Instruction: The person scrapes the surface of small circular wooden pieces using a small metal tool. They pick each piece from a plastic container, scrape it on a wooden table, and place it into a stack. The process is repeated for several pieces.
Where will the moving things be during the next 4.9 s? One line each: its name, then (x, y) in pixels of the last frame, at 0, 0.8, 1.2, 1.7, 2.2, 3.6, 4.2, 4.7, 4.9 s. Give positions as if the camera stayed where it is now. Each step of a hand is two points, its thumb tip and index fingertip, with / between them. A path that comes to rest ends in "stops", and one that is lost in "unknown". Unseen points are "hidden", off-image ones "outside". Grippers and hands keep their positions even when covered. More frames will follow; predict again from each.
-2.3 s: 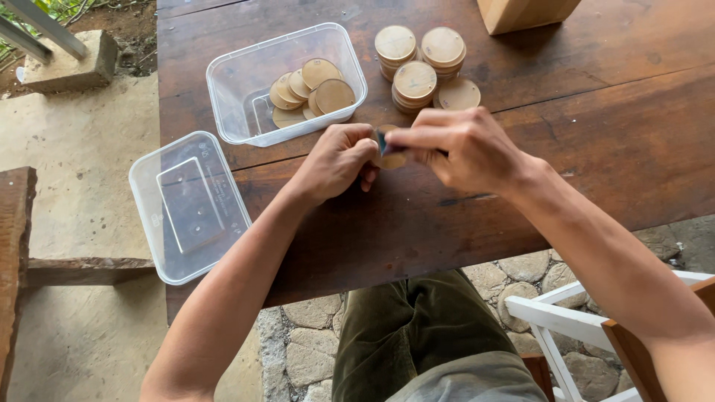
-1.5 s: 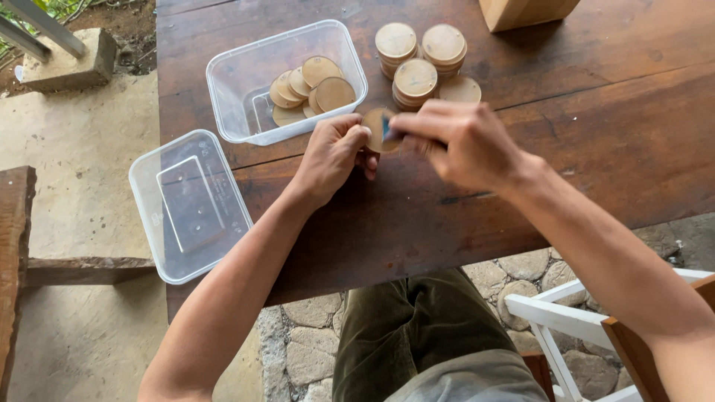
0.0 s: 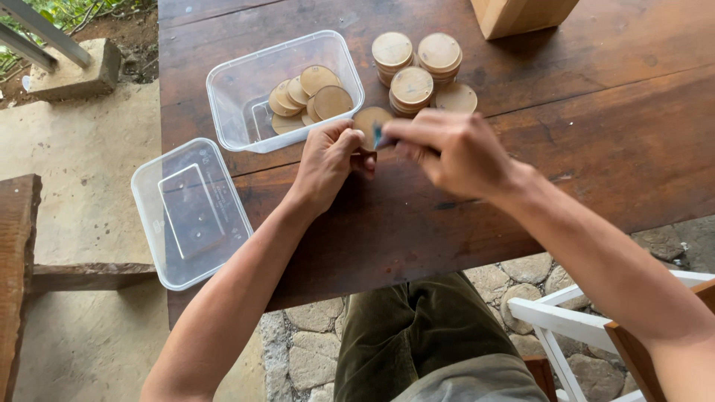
round wooden disc: (373, 128) (379, 120) (374, 121) (379, 140) (385, 155) (383, 153) (388, 168) (382, 143) (381, 143)
dark scraping tool with teal tip: (389, 137) (385, 141) (394, 123) (396, 143) (398, 149) (395, 163) (396, 154) (391, 163) (397, 152)
left hand: (362, 133)/(368, 145) (367, 132)/(377, 142) (365, 130)/(373, 145) (366, 140)/(368, 159) (374, 151)/(374, 170) (372, 151)/(370, 170) (375, 161)/(371, 180) (368, 145)/(368, 165) (367, 142)/(367, 162)
right hand: (398, 147)/(382, 132) (392, 155)/(381, 136) (402, 137)/(389, 117) (408, 153)/(391, 141) (408, 157)/(388, 146) (408, 165)/(378, 149) (412, 160)/(379, 141) (408, 171)/(379, 156) (409, 161)/(382, 145)

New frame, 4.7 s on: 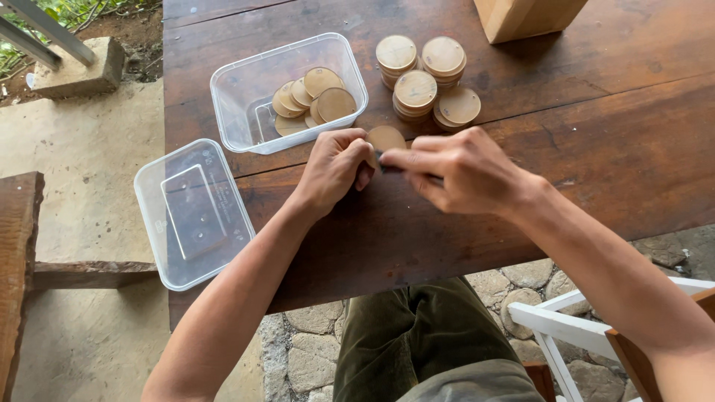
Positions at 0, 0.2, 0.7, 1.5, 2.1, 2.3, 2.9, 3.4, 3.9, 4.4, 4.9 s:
round wooden disc: (385, 145) (385, 146) (380, 125) (381, 136) (373, 117) (373, 119) (390, 152) (372, 122) (394, 142) (463, 98) (456, 106)
dark scraping tool with teal tip: (394, 165) (400, 155) (394, 140) (410, 119) (391, 158) (391, 158) (394, 155) (449, 125) (422, 130) (491, 89) (486, 94)
left hand: (372, 147)/(371, 167) (370, 144)/(370, 164) (369, 134)/(376, 148) (365, 135)/(365, 147) (360, 127)/(363, 140) (359, 126)/(364, 142) (378, 151)/(376, 170) (357, 128)/(363, 141) (383, 143)/(380, 165) (371, 147)/(375, 148) (303, 72)/(290, 82)
right hand: (411, 174)/(382, 158) (412, 164)/(386, 147) (406, 157)/(384, 136) (418, 126)/(398, 100) (393, 167)/(375, 144) (397, 165)/(375, 145) (404, 167)/(377, 148) (418, 160)/(435, 105) (389, 164)/(397, 107) (457, 125)/(481, 73) (451, 133)/(489, 78)

